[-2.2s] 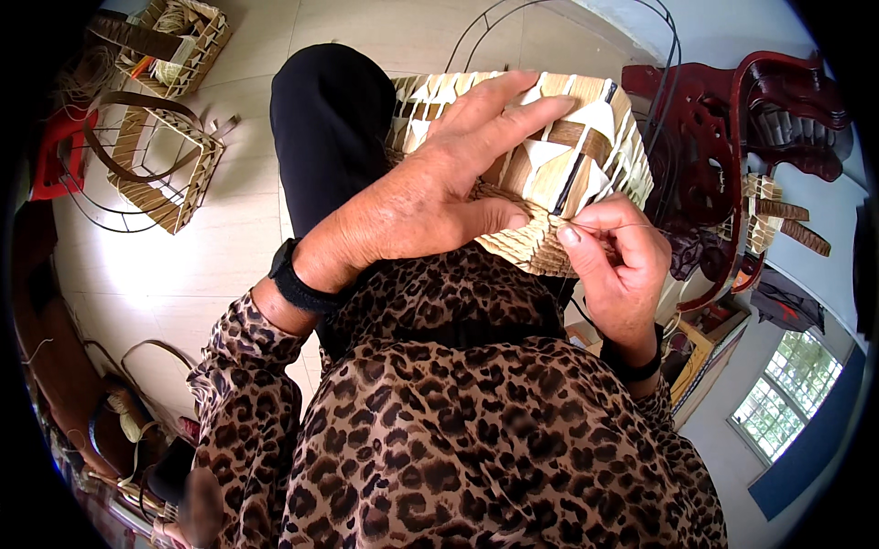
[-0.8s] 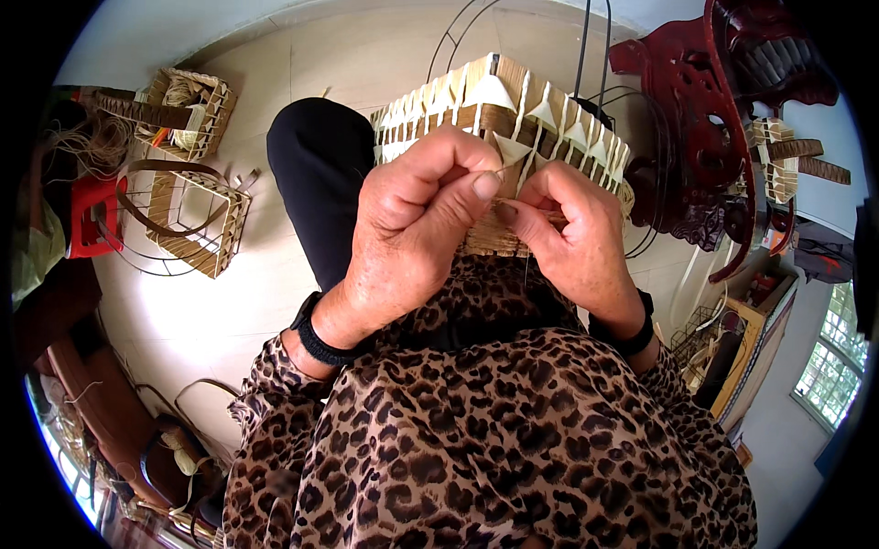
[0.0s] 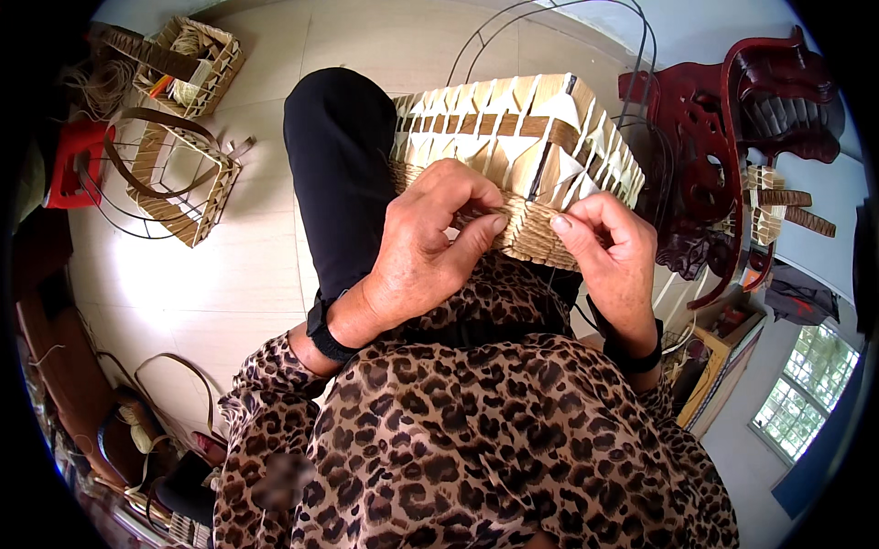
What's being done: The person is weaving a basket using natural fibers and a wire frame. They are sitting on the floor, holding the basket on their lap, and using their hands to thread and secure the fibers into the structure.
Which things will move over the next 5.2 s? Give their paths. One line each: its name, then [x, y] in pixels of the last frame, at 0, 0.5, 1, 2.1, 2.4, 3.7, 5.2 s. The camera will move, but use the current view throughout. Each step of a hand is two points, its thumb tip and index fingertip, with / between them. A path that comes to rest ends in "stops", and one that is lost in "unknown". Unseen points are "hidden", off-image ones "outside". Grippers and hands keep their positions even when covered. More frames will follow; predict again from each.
twisted straw rope: [544, 213] [554, 211] [561, 218] [581, 209] [595, 206] [542, 216] [516, 208]
thin brown binding thread: [519, 207] [510, 193] [518, 197] hidden hidden [542, 208] [371, 130]
left hand: [504, 209]/[501, 192] [497, 178]/[488, 154] [497, 173]/[495, 145] [462, 183]/[473, 156] [487, 227]/[511, 163] [548, 189]/[531, 190] [458, 172]/[420, 79]
right hand: [563, 208]/[579, 216] [572, 209]/[590, 219] [582, 213]/[598, 224] [600, 207]/[613, 222] [608, 202]/[627, 223] [554, 204]/[578, 216] [580, 228]/[586, 224]

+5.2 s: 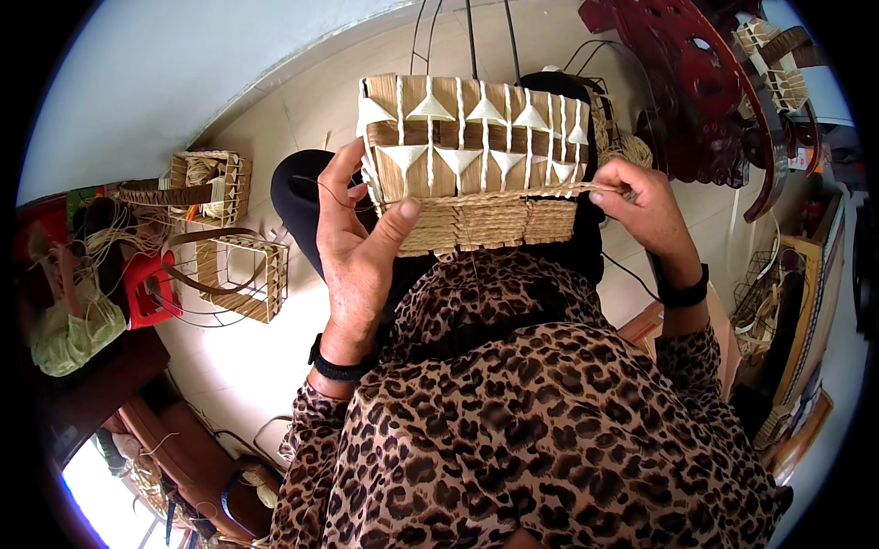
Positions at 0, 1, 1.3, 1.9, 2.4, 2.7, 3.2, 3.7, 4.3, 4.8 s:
woven basket with white triangle pattern: [474, 165] [429, 157] [407, 158] [380, 175] [398, 169] [405, 171] [445, 160] [461, 177] [460, 168] [469, 166]
twisted straw rope: [529, 194] [543, 157] [541, 139] [565, 120] [633, 189] [616, 162] [475, 219] [508, 223] [468, 217] [473, 211]
thin brown binding thread: [343, 192] hidden hidden hidden hidden hidden hidden hidden hidden [356, 239]
left hand: [428, 192]/[367, 131] [349, 177]/[321, 126] [326, 187]/[301, 141] [305, 216]/[277, 177] [326, 203]/[298, 162] [337, 198]/[310, 154] [369, 186]/[331, 141] [396, 216]/[368, 167] [409, 207]/[365, 162] [406, 252]/[376, 246]
right hand: [600, 186]/[605, 179] [653, 155]/[658, 162] [653, 127]/[659, 125] [717, 72]/[698, 54] [792, 126]/[779, 102] [759, 114]/[756, 105] [546, 143]/[544, 121] [539, 150]/[549, 114] [500, 205]/[503, 192] [499, 189]/[500, 181]

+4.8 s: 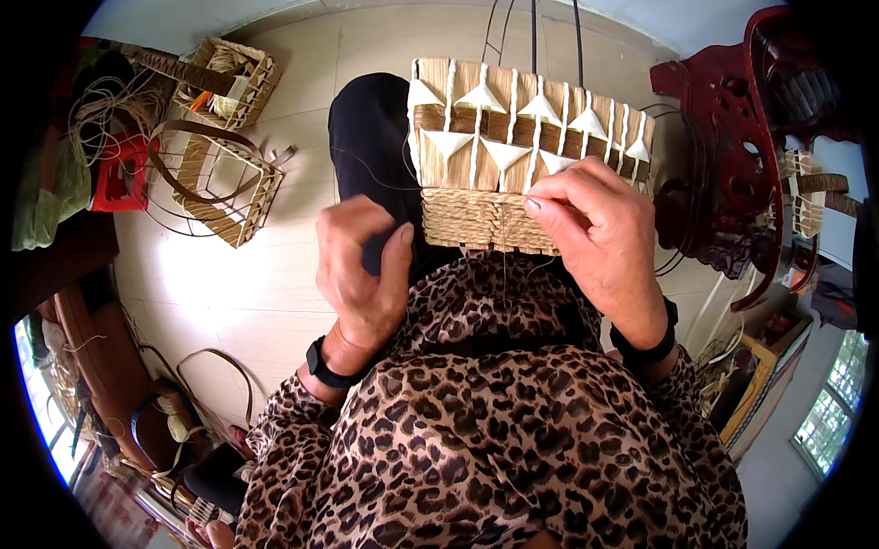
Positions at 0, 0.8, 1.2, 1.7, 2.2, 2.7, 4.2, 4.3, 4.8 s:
twisted straw rope: [508, 200] [505, 213] [501, 215] [508, 223] [512, 215] [524, 210] [542, 220] stops
thin brown binding thread: [378, 183] [362, 188] [360, 191] [358, 196] [370, 188] [378, 173] [393, 178] stops
left hand: [421, 215]/[394, 198] [484, 266]/[507, 241] [488, 263]/[501, 241] [489, 265]/[491, 251] [499, 255]/[499, 236] [524, 241]/[523, 216] [505, 238]/[530, 212] stops
right hand: [541, 190]/[546, 184] [541, 205]/[553, 206] [537, 207]/[558, 210] [540, 213]/[562, 219] [537, 222]/[543, 207] [523, 266]/[523, 245] [573, 207]/[572, 207] [574, 210]/[575, 209] [570, 201]/[578, 200]

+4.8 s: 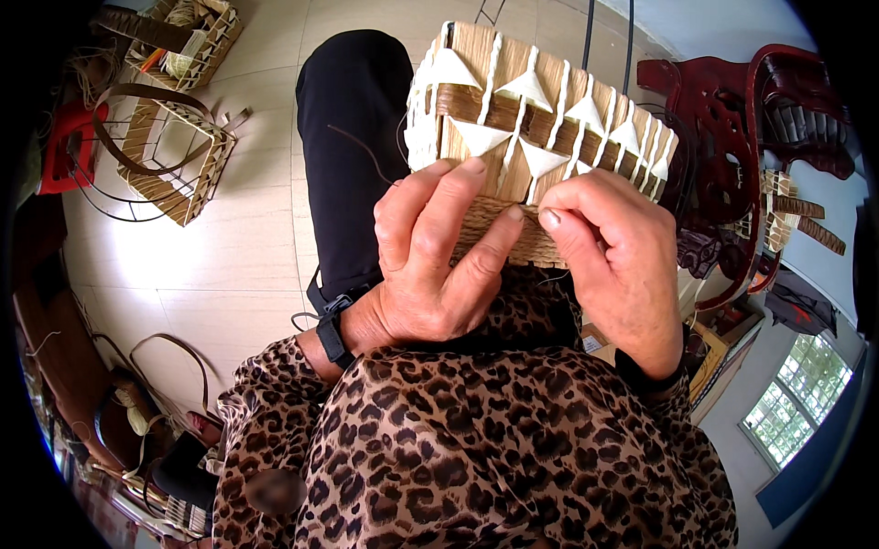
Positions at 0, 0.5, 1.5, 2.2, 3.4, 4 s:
woven basket with white triangle pattern: [534, 145] [531, 143] [532, 148] [529, 148] [518, 140] [468, 162]
twisted straw rope: [530, 210] [530, 209] [524, 211] [513, 211] hidden [493, 243]
thin brown binding thread: [368, 151] [362, 145] [352, 149] [347, 153] hidden hidden
left hand: [490, 229]/[517, 197] [505, 213]/[517, 194] [486, 213]/[506, 193] [487, 209]/[500, 193] [481, 204]/[502, 173] [430, 213]/[414, 194]
right hand: [563, 195]/[571, 196] [553, 209]/[565, 206] [556, 205]/[566, 206] [551, 191]/[556, 189] [510, 186]/[532, 174] [682, 131]/[671, 129]

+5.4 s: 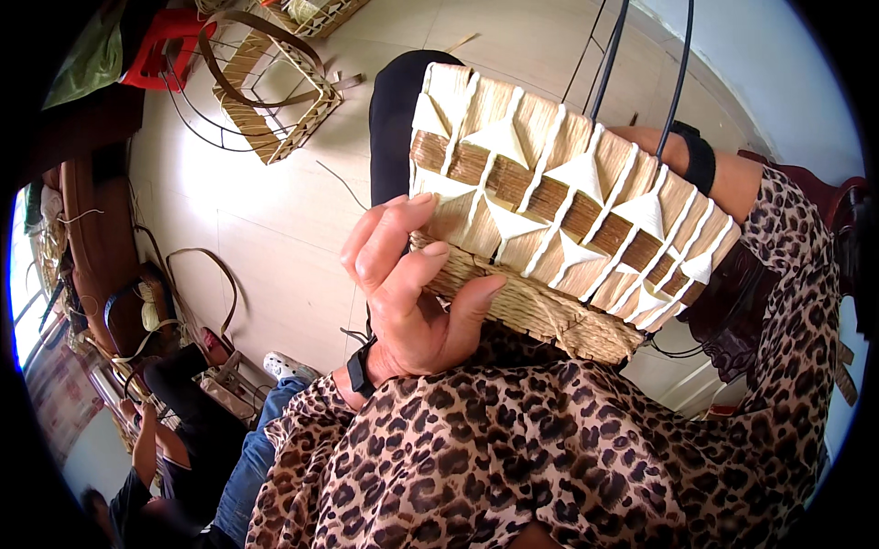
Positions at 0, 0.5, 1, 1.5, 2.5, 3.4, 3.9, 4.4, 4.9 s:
woven basket with white triangle pattern: [556, 213] [569, 212] [563, 205] [567, 201] [585, 195] stops
twisted straw rope: [543, 305] [551, 308] [554, 303] [564, 284] [574, 266] [558, 255] [575, 253] [571, 245] [564, 247]
thin brown binding thread: [346, 187] [351, 186] [355, 177] [358, 153] hidden hidden [419, 157] [419, 155] hidden
left hand: [516, 257]/[452, 232] [523, 263]/[457, 218] [494, 261]/[482, 246] [485, 255]/[506, 226] [512, 244]/[546, 218] [523, 260]/[536, 233] [528, 247]/[552, 227] [523, 250]/[551, 225] [516, 254]/[558, 230]
right hand: [541, 162]/[523, 154] [544, 172]/[533, 165] [555, 173]/[547, 168] [685, 98]/[677, 92] [615, 277]/[621, 286] [589, 255]/[616, 270] [611, 249]/[633, 265] [608, 246]/[623, 261] [590, 248]/[612, 264]

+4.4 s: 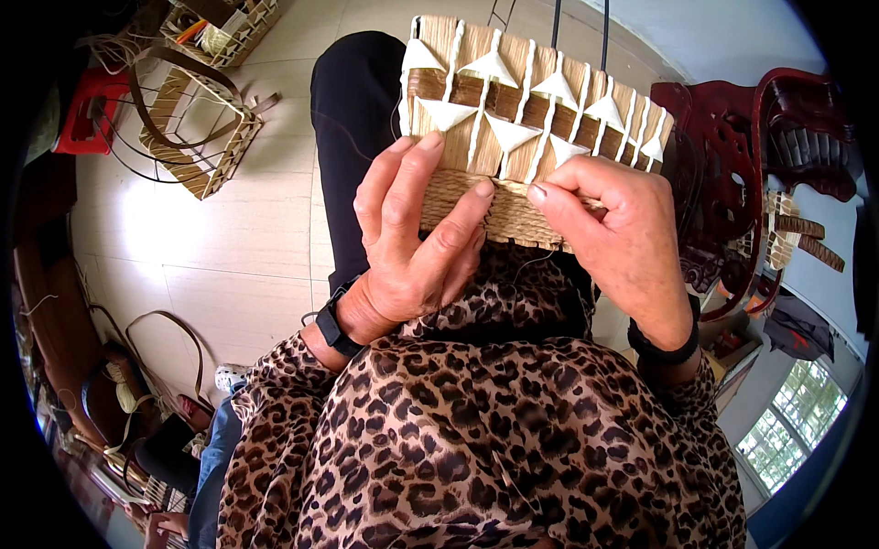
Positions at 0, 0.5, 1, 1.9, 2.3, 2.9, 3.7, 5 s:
woven basket with white triangle pattern: [529, 135] [524, 138] [511, 152] [527, 159] [528, 157] [526, 155] [522, 154] [485, 152]
twisted straw rope: [518, 188] [511, 193] [543, 222] [566, 239] [571, 239] [566, 239] [555, 234] [551, 244]
thin brown binding thread: [350, 141] hidden hidden hidden hidden hidden hidden [292, 157]
left hand: [472, 210]/[493, 172] [467, 216]/[502, 177] [455, 221]/[483, 182] [485, 241]/[500, 207] [482, 241]/[506, 205] [496, 236]/[514, 209] [481, 224]/[514, 202] [497, 227]/[511, 204]
right hand: [554, 178]/[573, 188] [537, 186]/[563, 196] [704, 121]/[694, 117] [491, 103]/[458, 92] [485, 106]/[455, 99] [483, 102]/[459, 97] [489, 95]/[471, 93] [472, 76]/[465, 86]

